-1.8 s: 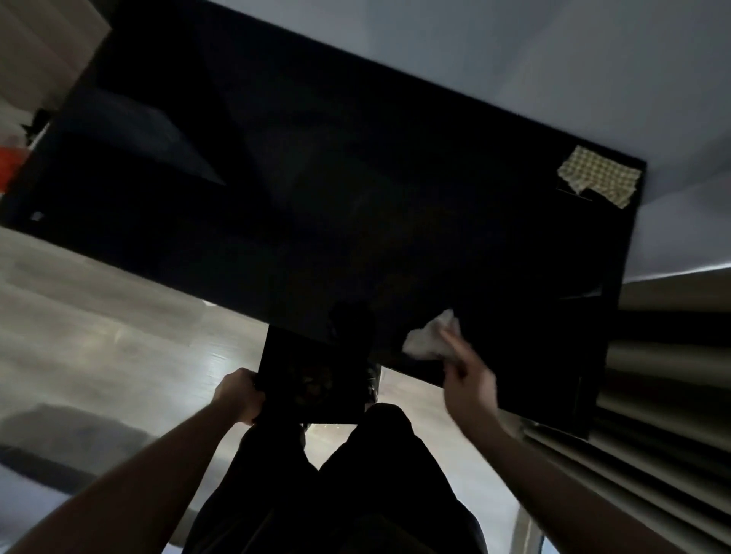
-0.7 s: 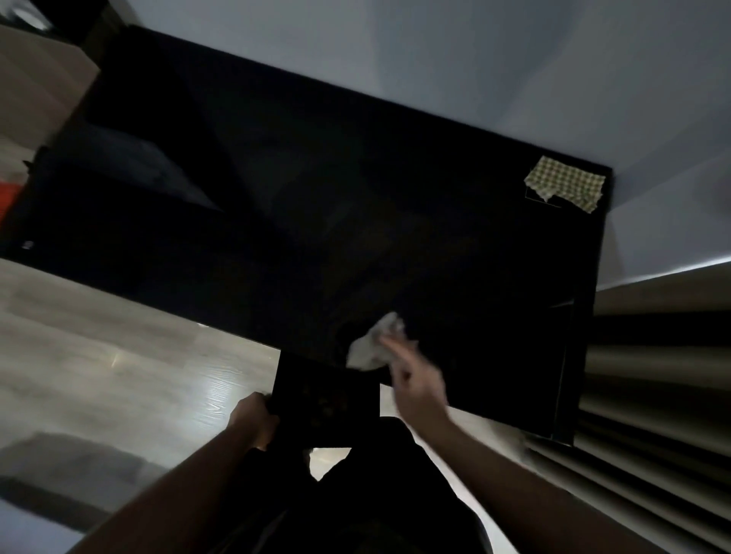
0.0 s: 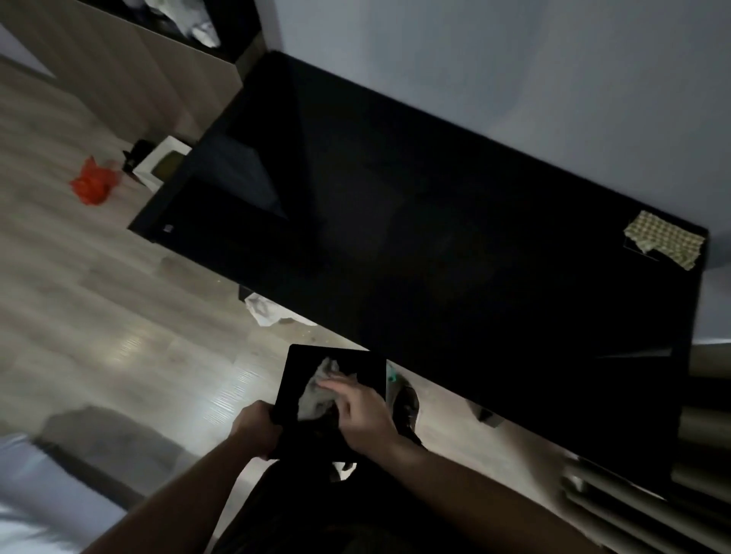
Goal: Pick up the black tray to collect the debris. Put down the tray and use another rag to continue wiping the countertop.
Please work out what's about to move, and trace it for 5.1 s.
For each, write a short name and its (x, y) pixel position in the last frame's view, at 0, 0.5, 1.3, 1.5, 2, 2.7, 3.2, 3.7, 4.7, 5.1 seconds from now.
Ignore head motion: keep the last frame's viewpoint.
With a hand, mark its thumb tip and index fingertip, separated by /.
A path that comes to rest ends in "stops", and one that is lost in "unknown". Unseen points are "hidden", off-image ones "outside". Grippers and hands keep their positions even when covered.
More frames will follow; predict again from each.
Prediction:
black square tray: (331, 400) (214, 374) (105, 299) (95, 282) (94, 244) (152, 189) (222, 201) (223, 208) (198, 191) (198, 191)
grey rag: (321, 388) (306, 307) (212, 216) (200, 218) (207, 212) (243, 158) (284, 135) (281, 133) (221, 184) (263, 259)
left hand: (273, 429)/(276, 437) (148, 411)/(157, 416) (33, 320)/(44, 321) (24, 295)/(34, 300) (42, 238)/(43, 243) (108, 187)/(112, 194) (190, 203)/(192, 207) (201, 206)/(201, 206) (154, 123)/(170, 118) (211, 218)/(223, 216)
right hand: (341, 394)/(318, 380) (311, 320)/(300, 294) (203, 209)/(198, 191) (178, 210)/(180, 194) (183, 206)/(185, 180) (217, 144)/(219, 118) (246, 124)/(256, 105) (239, 118)/(254, 102) (182, 166)/(189, 158) (220, 248)/(227, 249)

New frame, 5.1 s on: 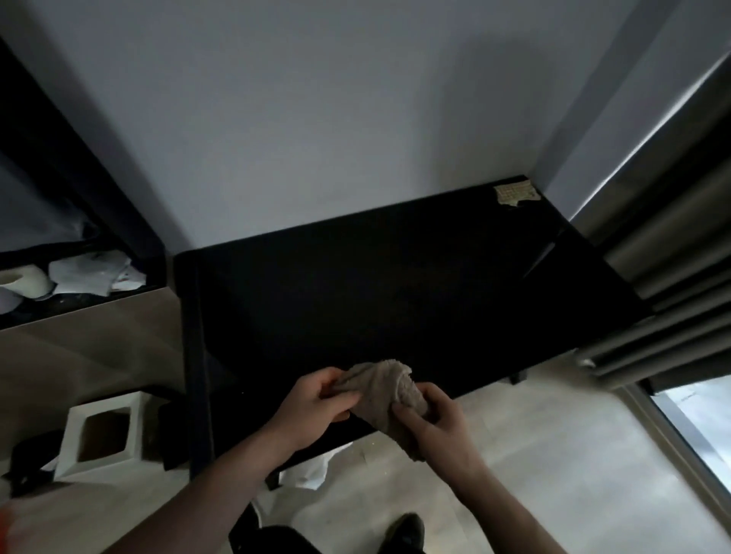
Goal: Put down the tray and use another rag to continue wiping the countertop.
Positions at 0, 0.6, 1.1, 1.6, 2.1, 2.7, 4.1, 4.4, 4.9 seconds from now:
grey rag: (384, 395) (468, 363) (491, 313) (515, 271) (543, 230) (545, 222) stops
yellow checkered rag: (517, 193) (517, 193) (517, 193) (517, 193) (517, 193) (505, 196) (566, 312) (605, 286) (492, 308)
left hand: (358, 393)/(361, 384) (479, 344)/(485, 342) (496, 285)/(478, 273) (532, 261)/(530, 247) (567, 215)/(555, 208) (502, 240)/(496, 230) (496, 366)/(483, 329) (502, 368)/(484, 345) (464, 374)/(464, 364)
right hand: (395, 404)/(397, 400) (506, 355)/(511, 324) (526, 291)/(525, 288) (546, 247)/(547, 244) (570, 205)/(565, 203) (494, 208)/(495, 192) (589, 316)/(561, 305) (613, 298)/(598, 277) (495, 329)/(484, 304)

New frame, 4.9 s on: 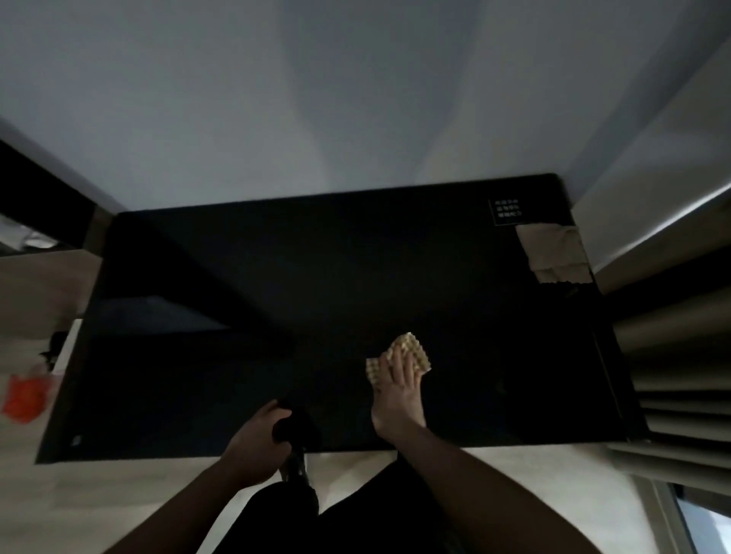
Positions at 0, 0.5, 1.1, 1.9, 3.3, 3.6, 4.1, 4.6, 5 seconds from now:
yellow checkered rag: (400, 358) (269, 388) (261, 381) (132, 288) (168, 266) (142, 411) (247, 321) (107, 441) (308, 387)
left hand: (288, 439)/(300, 426) (153, 445)/(166, 411) (73, 473)/(79, 443) (65, 400)/(58, 362) (111, 378)/(74, 336) (108, 378)/(70, 334) (111, 380)/(74, 336) (107, 380)/(72, 342) (116, 434)/(127, 390)
right hand: (381, 389)/(387, 351) (250, 413)/(250, 385) (236, 405)/(272, 366) (140, 300)/(133, 274) (163, 289)/(157, 274) (137, 447)/(113, 425) (233, 338)/(240, 319) (100, 453)/(104, 436) (295, 416)/(313, 390)

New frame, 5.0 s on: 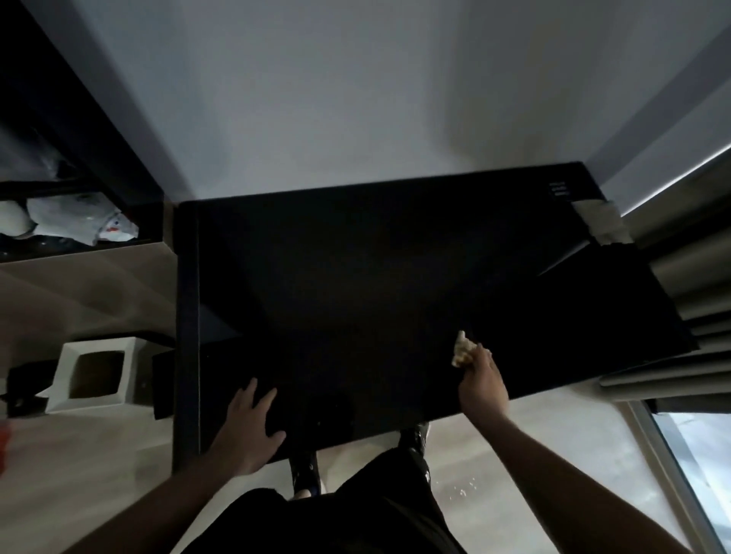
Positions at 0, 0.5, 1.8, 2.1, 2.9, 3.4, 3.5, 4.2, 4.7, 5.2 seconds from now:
yellow checkered rag: (464, 350) (403, 361) (581, 331) (653, 305) (554, 298) (635, 272) (640, 270) (443, 324) (563, 288) (387, 347)
left hand: (286, 429)/(271, 385) (348, 395)/(328, 363) (410, 397)/(389, 345) (435, 377)/(409, 337) (503, 377)/(468, 347) (503, 378)/(470, 347) (500, 379)/(470, 348) (382, 398)/(359, 364) (374, 417)/(341, 385) (352, 407)/(325, 379)
right hand: (472, 373)/(473, 350) (421, 376)/(409, 359) (594, 357)/(574, 327) (662, 329)/(645, 300) (567, 321)/(541, 305) (622, 284)/(621, 273) (618, 286)/(630, 266) (459, 349)/(433, 321) (564, 311)/(557, 296) (403, 373)/(378, 340)

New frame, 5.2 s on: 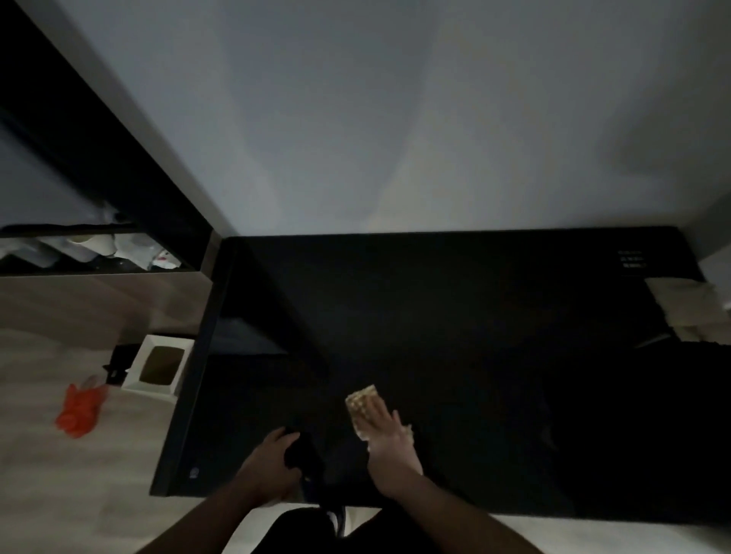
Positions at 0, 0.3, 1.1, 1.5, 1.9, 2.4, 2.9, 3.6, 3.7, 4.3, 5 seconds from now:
yellow checkered rag: (367, 411) (329, 370) (276, 249) (256, 352) (394, 246) (258, 288) (536, 266) (442, 273) (402, 303) (592, 292) (438, 394)
left hand: (305, 468)/(296, 429) (228, 416)/(219, 378) (248, 373)/(188, 335) (247, 371)/(189, 333) (248, 370)/(190, 331) (249, 372)/(193, 330) (259, 375)/(218, 326) (390, 365)/(348, 314) stops
right hand: (376, 444)/(358, 401) (343, 400)/(325, 358) (277, 274)/(271, 245) (274, 372)/(247, 350) (397, 271)/(394, 240) (277, 314)/(253, 289) (537, 293)/(535, 264) (443, 307)/(432, 277) (414, 328)/(392, 304) (584, 325)/(589, 295) (445, 420)/(422, 390)

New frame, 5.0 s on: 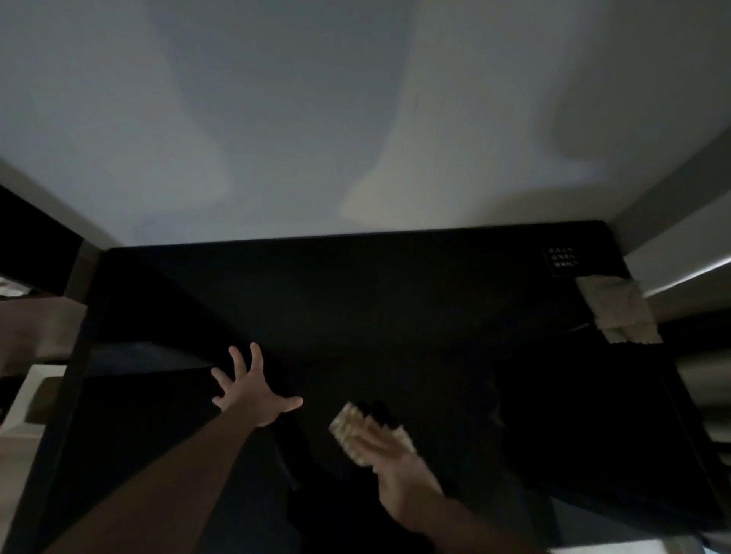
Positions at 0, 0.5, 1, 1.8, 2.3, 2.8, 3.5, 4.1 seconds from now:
yellow checkered rag: (358, 432) (452, 386) (485, 431) (574, 479) (589, 473) (597, 355) (588, 254) (581, 240)
left hand: (305, 403)/(256, 343) (303, 403)/(255, 345) (294, 414)/(260, 359) (570, 493)/(528, 449) (588, 477)/(567, 463) (603, 353)/(615, 343) (584, 251)/(571, 243) (576, 295)/(568, 262)
right hand: (367, 461)/(338, 430) (450, 439)/(441, 388) (508, 492)/(478, 429) (629, 503)/(587, 480) (624, 469)/(631, 467) (645, 353)/(607, 367) (623, 253)/(615, 248) (602, 279)/(594, 255)

